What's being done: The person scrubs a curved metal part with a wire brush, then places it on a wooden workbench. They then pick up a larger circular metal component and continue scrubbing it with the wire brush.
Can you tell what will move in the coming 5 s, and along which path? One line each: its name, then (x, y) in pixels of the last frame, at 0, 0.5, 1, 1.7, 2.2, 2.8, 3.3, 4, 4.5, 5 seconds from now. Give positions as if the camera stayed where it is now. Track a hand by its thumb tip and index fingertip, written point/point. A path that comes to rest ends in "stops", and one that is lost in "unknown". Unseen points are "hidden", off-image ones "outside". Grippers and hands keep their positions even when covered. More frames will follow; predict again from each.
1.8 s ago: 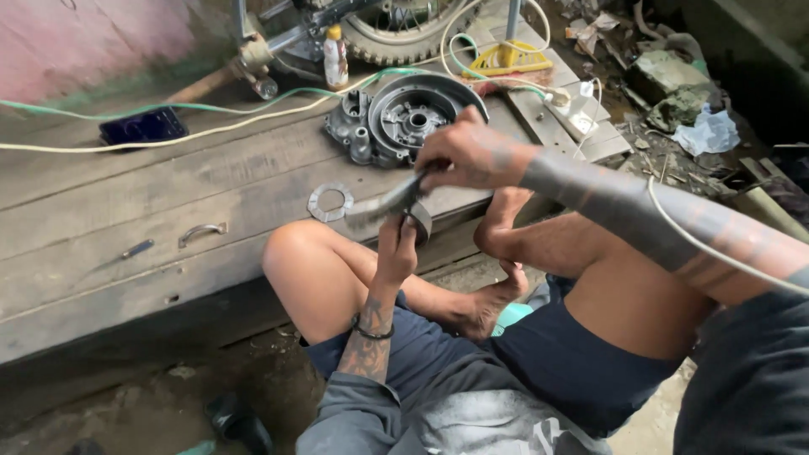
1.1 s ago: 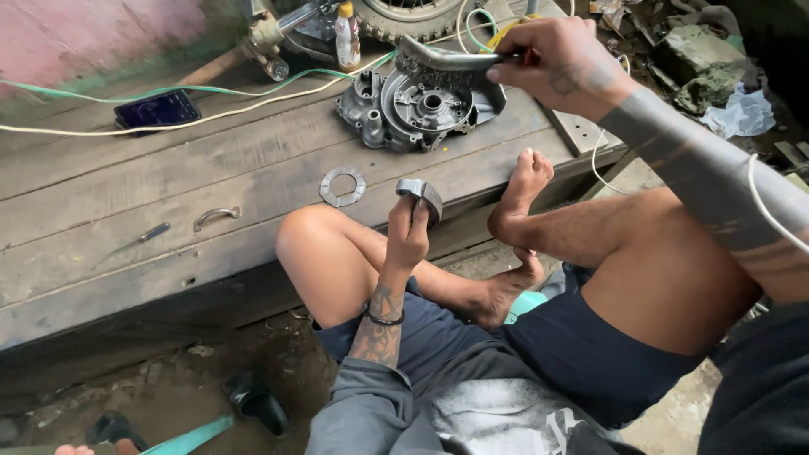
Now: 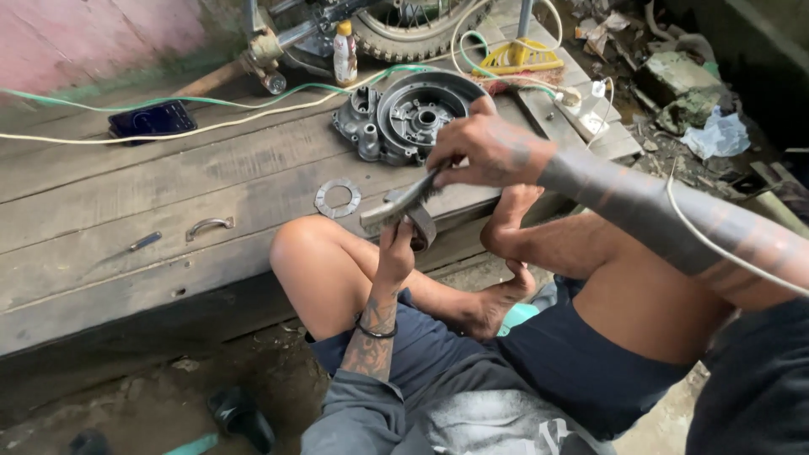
wire brush: (415, 193) (421, 187) (425, 182) (436, 165) (417, 187) (415, 187) (419, 186) (441, 149) (445, 158) (418, 195)
left hand: (413, 221)/(423, 230) (403, 220)/(414, 214) (401, 222)/(408, 214) (395, 220)/(407, 209) (399, 218)/(407, 206) (401, 220)/(408, 207) (403, 219)/(410, 213) (405, 223)/(415, 215) (410, 222)/(420, 220) (405, 203)/(413, 236)
right hand: (437, 188)/(432, 172) (448, 174)/(444, 164) (453, 169)/(449, 162) (465, 158)/(462, 146) (443, 176)/(439, 168) (440, 178)/(435, 166) (448, 178)/(443, 166) (476, 142)/(470, 126) (474, 153)/(472, 137) (444, 189)/(439, 172)

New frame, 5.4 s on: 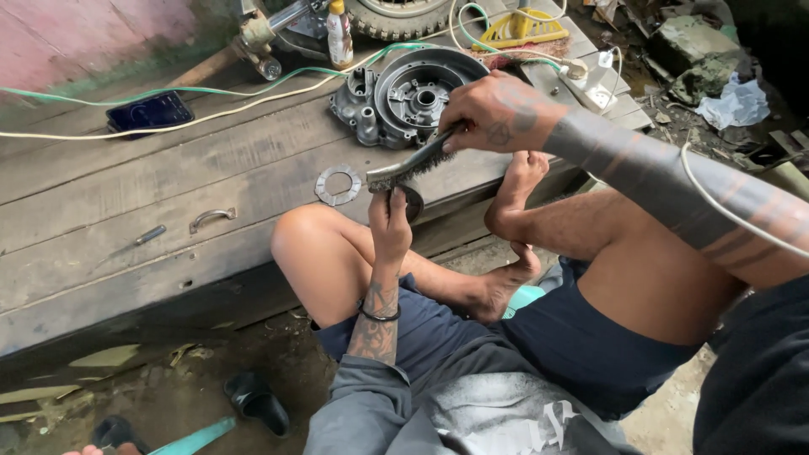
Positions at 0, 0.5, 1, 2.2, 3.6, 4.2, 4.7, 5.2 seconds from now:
wire brush: (423, 157) (442, 102) (447, 14) (405, 164) (547, 68) (643, 101) (488, 72) (503, 60)
curved metal brake shoe: (411, 200) (399, 188) (401, 189) (409, 194) (408, 173) (403, 163) (415, 166) (392, 181)
left hand: (398, 193)/(404, 197) (394, 194)/(402, 200) (400, 197)/(406, 198) (402, 198)/(417, 208) (397, 181)/(407, 168) (393, 172)/(401, 158) (422, 180)/(420, 168) (414, 189)/(386, 177)
right hand: (455, 148)/(448, 132) (477, 105)/(475, 91) (475, 47)/(480, 28) (437, 164)/(435, 154) (589, 91)/(594, 78) (658, 138)/(673, 126) (484, 67)/(489, 78) (546, 86)/(530, 63)

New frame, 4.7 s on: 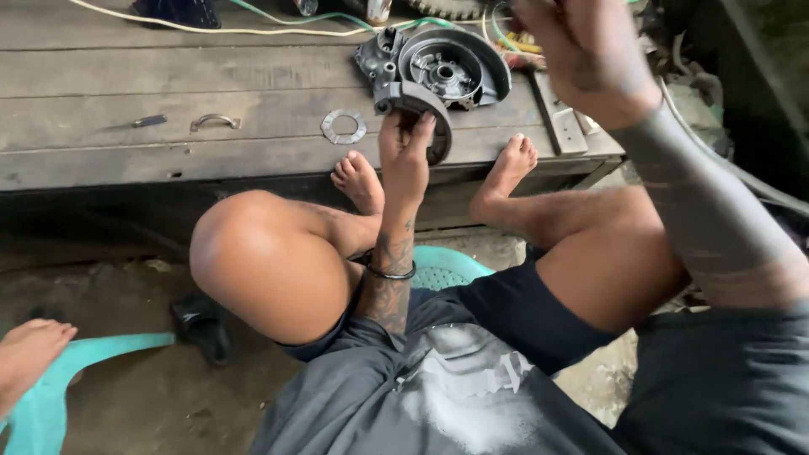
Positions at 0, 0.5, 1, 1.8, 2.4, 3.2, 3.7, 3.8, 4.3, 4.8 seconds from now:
wire brush: (521, 10) (534, 11) (463, 74) (435, 103) (444, 114) (483, 112) (487, 117) (488, 129) stops
curved metal brake shoe: (423, 107) (402, 106) (422, 118) (381, 120) (419, 132) (460, 132) (450, 130) (442, 128) (430, 130) (421, 132)
left hand: (426, 121)/(427, 113) (419, 121)/(398, 100) (435, 125)/(421, 106) (392, 118)/(374, 103) (398, 139)/(385, 109) (449, 141)/(440, 112) (434, 142)/(419, 113) (431, 141)/(415, 113) (407, 137)/(396, 110) (385, 133)/(394, 109)
right hand: (519, 3)/(520, 17) (563, 46)/(555, 20) (503, 109)/(489, 90) (491, 133)/(459, 106) (495, 109)/(486, 87) (517, 111)/(516, 96) (524, 113)/(527, 99) (519, 127)/(519, 112) (523, 122)/(525, 108) (528, 125)/(531, 110)

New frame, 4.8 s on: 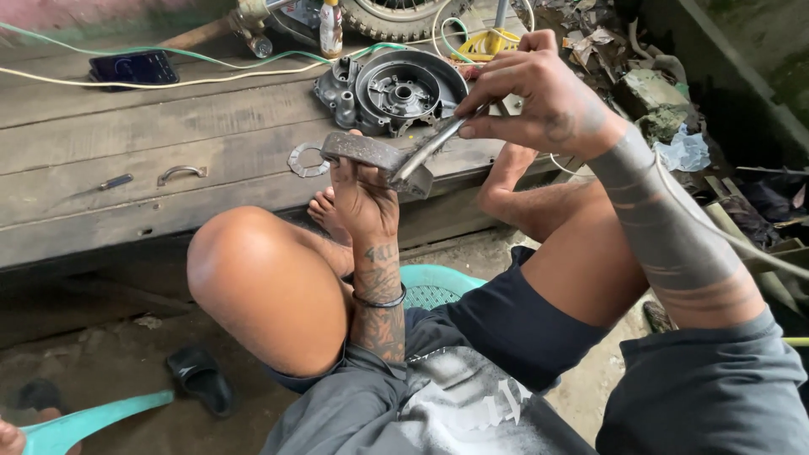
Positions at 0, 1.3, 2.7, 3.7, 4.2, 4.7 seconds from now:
wire brush: (432, 144) (432, 164) (442, 163) (452, 151) (453, 147) (449, 142)
left hand: (342, 162)/(348, 138) (328, 160)/(338, 137) (325, 158)/(333, 142) (339, 155)/(346, 138) (353, 156)/(350, 141) (361, 160)/(358, 134)
right hand: (467, 137)/(467, 123) (460, 155)/(460, 142) (471, 157)/(471, 135) (480, 151)/(480, 135) (481, 145)/(485, 132) (481, 140)/(482, 121)

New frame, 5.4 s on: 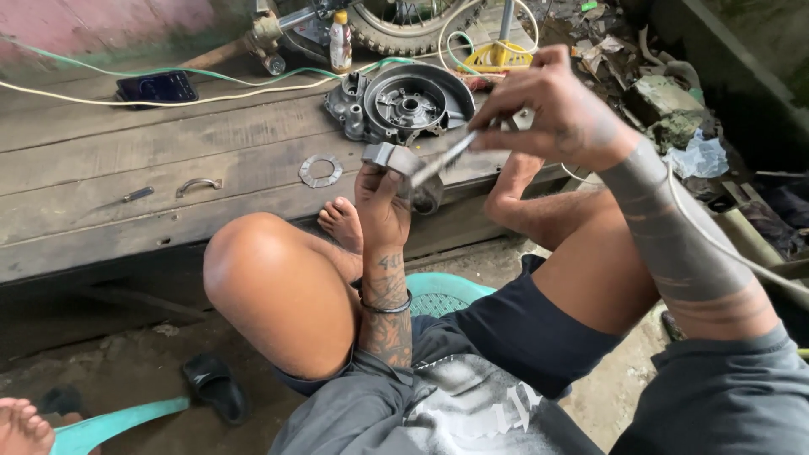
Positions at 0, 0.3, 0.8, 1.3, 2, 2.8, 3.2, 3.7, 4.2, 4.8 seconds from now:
wire brush: (449, 154) (450, 143) (445, 163) (450, 163) (449, 164) (443, 171) (447, 164) (440, 176) (445, 170) (449, 170)
curved metal brake shoe: (407, 164) (424, 174) (429, 177) (420, 169) (394, 165) (383, 167) (380, 168) (379, 176) stops
left hand: (392, 175)/(389, 157) (405, 183)/(399, 165) (412, 179)/(409, 150) (406, 176)/(402, 151) (368, 169)/(370, 147) (353, 165)/(368, 148) (352, 164)/(366, 148) (349, 166)/(357, 154) stops
right hand: (475, 149)/(475, 139) (478, 142)/(482, 127) (474, 156)/(477, 146) (480, 157)/(482, 147) (476, 158)/(479, 143) (470, 169)/(467, 154) (477, 158)/(477, 142) (469, 174)/(467, 155) (474, 169)/(474, 146) (478, 166)/(480, 147)

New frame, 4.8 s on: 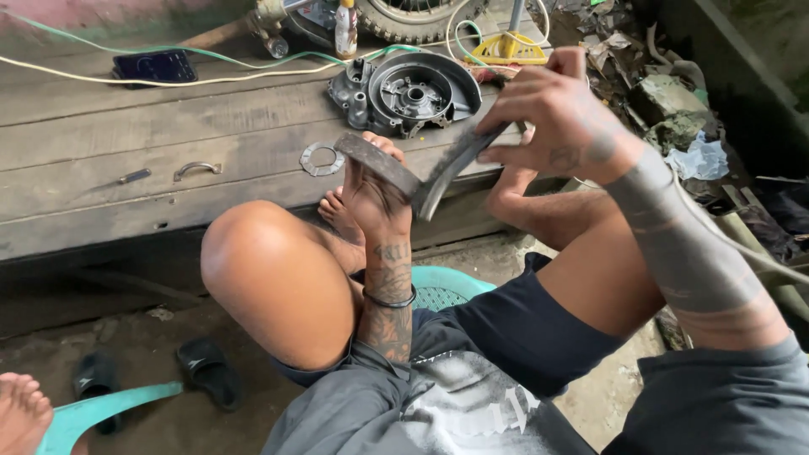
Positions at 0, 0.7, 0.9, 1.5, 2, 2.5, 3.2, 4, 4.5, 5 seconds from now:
curved metal brake shoe: (380, 164) (399, 152) (405, 154) (453, 175) (455, 174) (429, 157) (394, 161) (399, 159) (422, 158) (450, 170)
left hand: (349, 153)/(359, 137) (373, 155)/(387, 137) (380, 156)/(387, 137) (443, 176)/(441, 150) (437, 182)/(418, 144) (410, 167)/(405, 141) (369, 160)/(380, 148) (373, 162)/(381, 144) (406, 168)/(401, 146) (436, 176)/(425, 140)
right hand: (486, 157)/(489, 137) (482, 168)/(482, 153) (484, 151)/(487, 134) (483, 152)/(482, 130) (488, 147)/(490, 127) (482, 158)/(485, 146) (484, 159)/(491, 146) (480, 154)/(487, 138) (486, 152)/(491, 134) (484, 147)/(489, 126)

